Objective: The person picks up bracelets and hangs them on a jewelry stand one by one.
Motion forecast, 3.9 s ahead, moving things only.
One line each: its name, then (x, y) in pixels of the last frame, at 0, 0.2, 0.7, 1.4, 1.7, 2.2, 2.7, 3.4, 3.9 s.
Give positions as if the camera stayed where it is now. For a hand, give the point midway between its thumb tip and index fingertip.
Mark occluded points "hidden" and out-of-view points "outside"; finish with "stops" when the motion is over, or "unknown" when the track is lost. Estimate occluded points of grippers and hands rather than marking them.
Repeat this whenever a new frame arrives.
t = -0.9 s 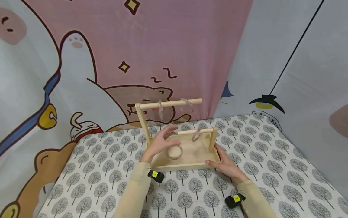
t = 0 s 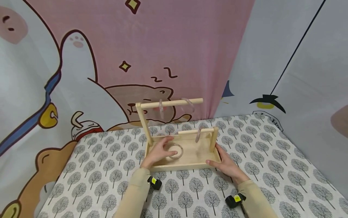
translucent pale pink bracelet: (175, 151) (175, 151) (175, 151) (173, 151) (171, 150) (170, 142) (174, 136) (183, 130) (193, 131)
left hand: (179, 146) (180, 149) (181, 151) (179, 152) (178, 148) (175, 142) (178, 136) (187, 131) (196, 132)

